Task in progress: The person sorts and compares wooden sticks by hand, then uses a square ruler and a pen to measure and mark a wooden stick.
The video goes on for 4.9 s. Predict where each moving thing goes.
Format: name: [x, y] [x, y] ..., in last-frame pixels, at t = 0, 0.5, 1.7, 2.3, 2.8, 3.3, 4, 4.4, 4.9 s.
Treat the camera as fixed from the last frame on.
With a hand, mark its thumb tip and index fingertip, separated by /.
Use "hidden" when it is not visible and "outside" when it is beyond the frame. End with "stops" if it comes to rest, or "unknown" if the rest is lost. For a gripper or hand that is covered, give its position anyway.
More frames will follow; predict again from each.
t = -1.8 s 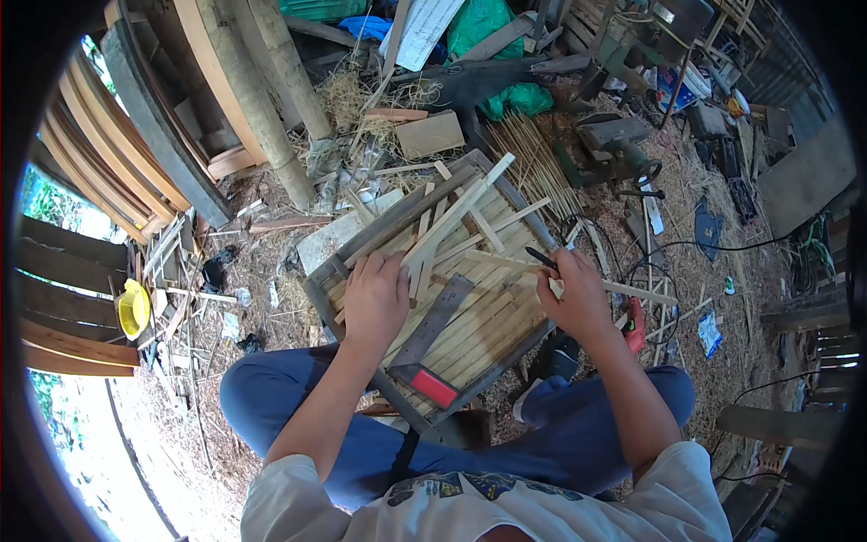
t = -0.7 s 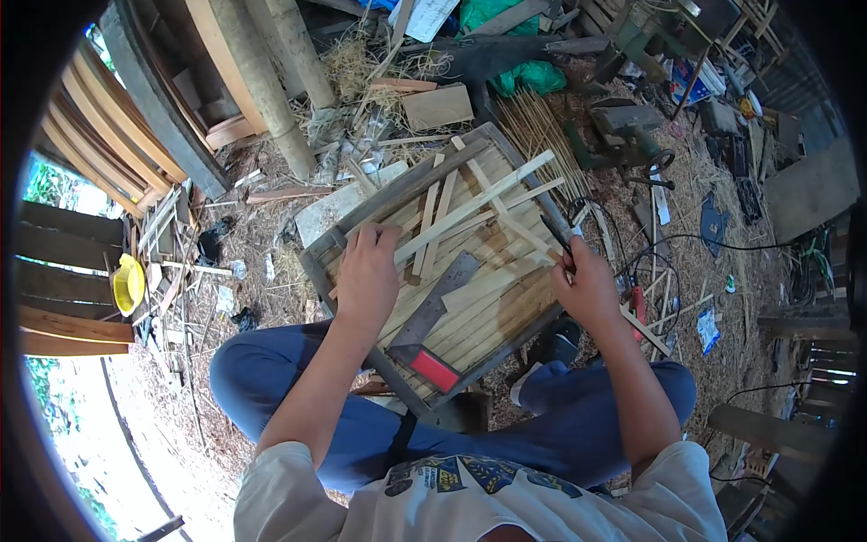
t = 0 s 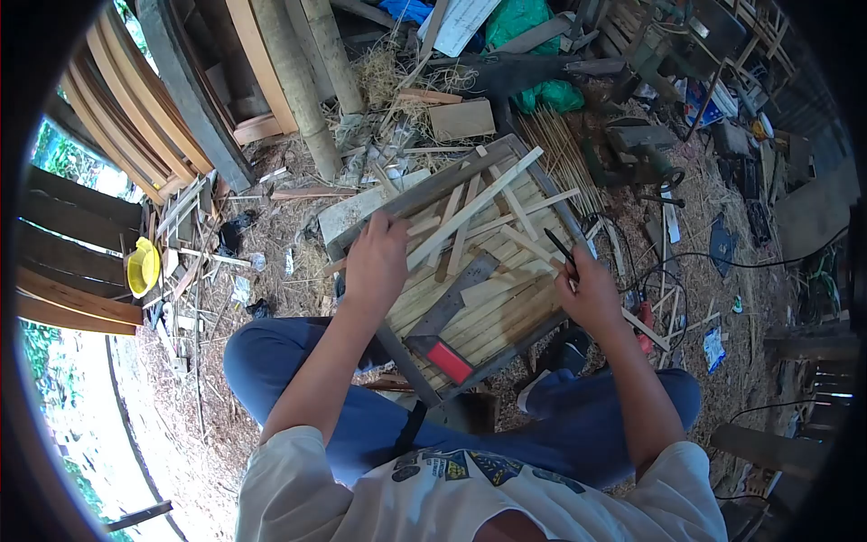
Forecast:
long drilled wooden stick: [583, 280] [584, 278] [567, 285] [572, 277] [579, 266] [581, 266] [574, 278] [560, 281] [547, 277]
short drilled wooden stick: [386, 243] [431, 238] [452, 269] [464, 280] [462, 267] [463, 262] [448, 333] [437, 336] [433, 337]
black pen: [565, 253] [584, 254] [585, 267] [594, 267] [597, 256] [595, 253] [557, 247] [525, 253] [526, 250]
left hand: [398, 241]/[404, 226] [427, 230]/[443, 228] [455, 269]/[467, 257] [465, 279]/[476, 263] [472, 266]/[473, 250] [472, 257]/[475, 246] [472, 252]/[473, 262] [450, 259]/[451, 275] [441, 260]/[442, 273]
right hand: [564, 271]/[574, 264] [575, 272]/[588, 269] [558, 289]/[573, 279] [566, 280]/[588, 284] [565, 269]/[596, 277] [567, 266]/[596, 274] [550, 273]/[569, 269] [522, 277]/[538, 270] [519, 262]/[535, 261]

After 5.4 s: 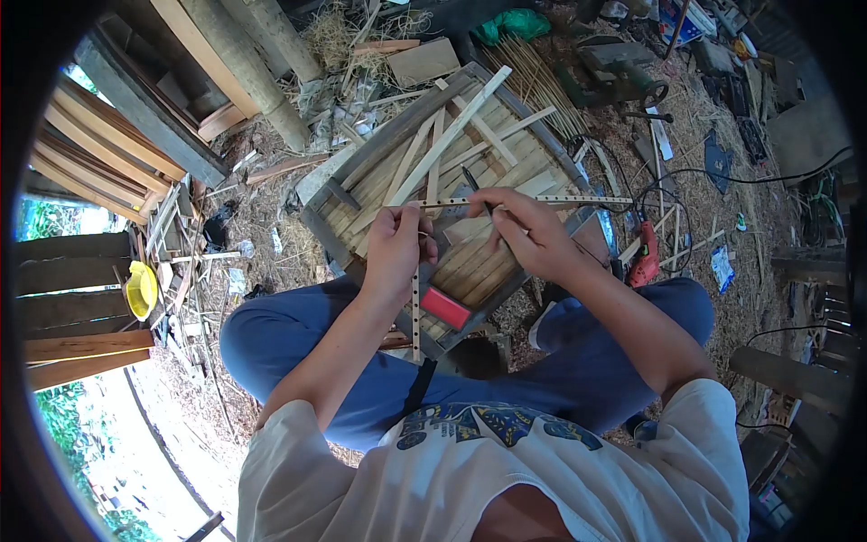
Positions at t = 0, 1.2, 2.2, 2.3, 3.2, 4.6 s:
black pen: [485, 203] [485, 237] stops
right hand: [492, 226]/[474, 198] [478, 239]/[473, 226] stops

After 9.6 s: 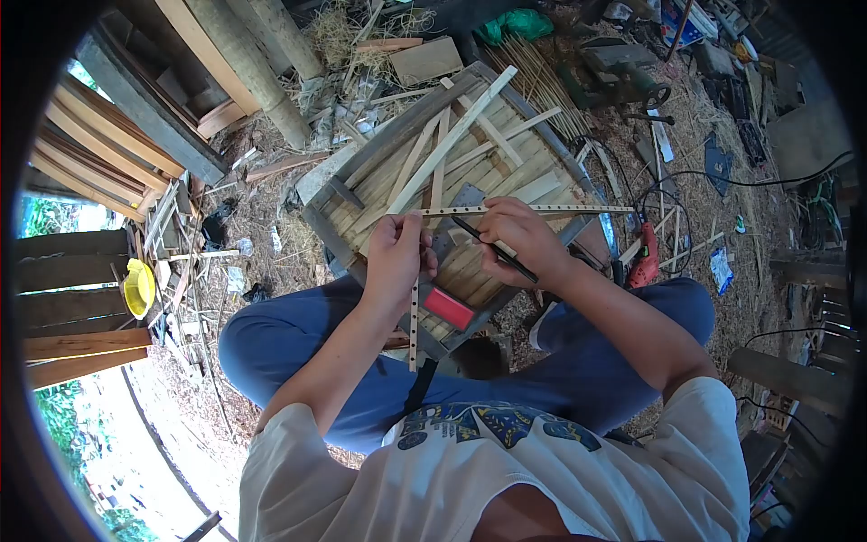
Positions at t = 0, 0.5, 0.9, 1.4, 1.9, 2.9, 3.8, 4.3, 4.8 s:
long drilled wooden stick: [526, 209] [526, 209] [525, 209] [525, 209] [527, 202] [549, 184] [552, 177] stops
short drilled wooden stick: [415, 293] [413, 293] [413, 293] [413, 293] [411, 284] [400, 228] [370, 200] [367, 156] [398, 175]
black pen: [494, 249] [494, 250] [494, 250] [501, 218] [507, 209] [521, 197] [528, 185] [535, 179] [530, 184]
left hand: [415, 209]/[418, 225] [415, 209]/[418, 225] [415, 209]/[418, 226] [413, 209]/[415, 226] [403, 203]/[406, 217] [354, 196]/[347, 180] [299, 195]/[297, 185] [308, 194]/[308, 186] [369, 206]/[361, 199]
right hand: [488, 249]/[492, 238] [488, 250]/[492, 239] [487, 250]/[492, 240] [488, 226]/[485, 211] [501, 209]/[490, 196] [508, 203]/[506, 190] [513, 193]/[512, 177] [521, 187]/[518, 170] [517, 192]/[513, 176]

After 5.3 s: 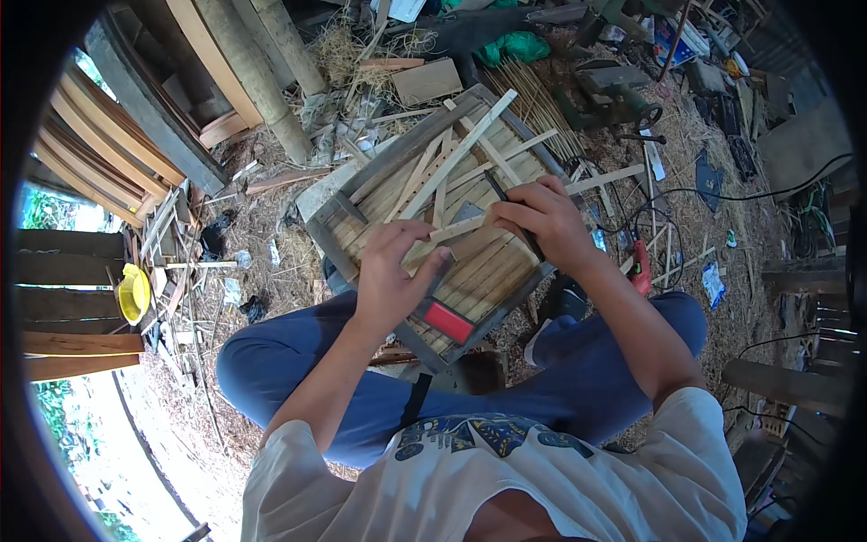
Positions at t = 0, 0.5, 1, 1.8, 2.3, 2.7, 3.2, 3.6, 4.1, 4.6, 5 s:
long drilled wooden stick: [539, 201] [500, 235] [359, 188] [270, 288] [342, 260] [410, 151] [455, 198] [426, 271] [420, 273] [379, 224] [451, 170]
black pen: [515, 217] [504, 234] [469, 298] [506, 286] [631, 215] [699, 186] [694, 195] [664, 202] [654, 200] [665, 192] [682, 194]
square ruler with red handle: [427, 287] [427, 287] [423, 284] [460, 281] [590, 186] [658, 111] [643, 140] [608, 179] [594, 184] [606, 153] [634, 145]
left hand: [435, 248]/[429, 232] [400, 229]/[406, 228] [219, 213]/[232, 201] [128, 242]/[134, 237] [277, 162]/[294, 137] [438, 117]/[448, 86] [496, 189]/[497, 164] [494, 238]/[493, 225] [488, 242]/[480, 213] [360, 142]/[370, 137] [349, 196]/[361, 189]
right hand: [507, 226]/[500, 212] [490, 243]/[485, 228] [458, 328]/[456, 302] [500, 326]/[493, 288] [640, 212]/[593, 213] [692, 156]/[658, 150] [680, 166]/[660, 170] [646, 179]/[631, 191] [632, 178]/[619, 192] [650, 166]/[634, 173] [669, 166]/[651, 171]

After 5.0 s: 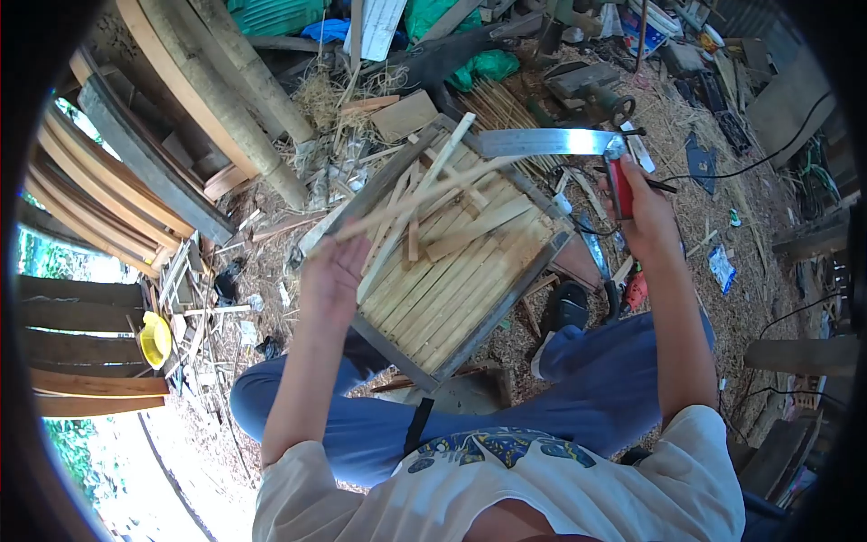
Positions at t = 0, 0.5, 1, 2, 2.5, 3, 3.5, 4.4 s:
long drilled wooden stick: [413, 202] [454, 251] [452, 253] [471, 250] [511, 234] [525, 245] [528, 233] [544, 245]
black pen: [646, 182] [596, 208] [465, 274] [440, 277] [487, 263] [517, 254] [511, 253] [527, 256]
square ruler with red handle: [580, 144] [531, 180] [407, 278] [323, 311] [378, 311] [395, 316] [401, 315] [421, 305]
left hand: [325, 238]/[336, 231] [372, 286]/[385, 289] [361, 283]/[389, 284] [306, 307]/[313, 313] [357, 309]/[360, 317] [385, 318]/[384, 318] [393, 310]/[392, 311] [426, 300]/[407, 301]
right hand: [626, 156]/[611, 166] [571, 194]/[559, 195] [446, 322]/[446, 286] [449, 284]/[423, 278] [502, 273]/[466, 267] [525, 269]/[495, 255] [507, 269]/[492, 254] [515, 271]/[513, 260]

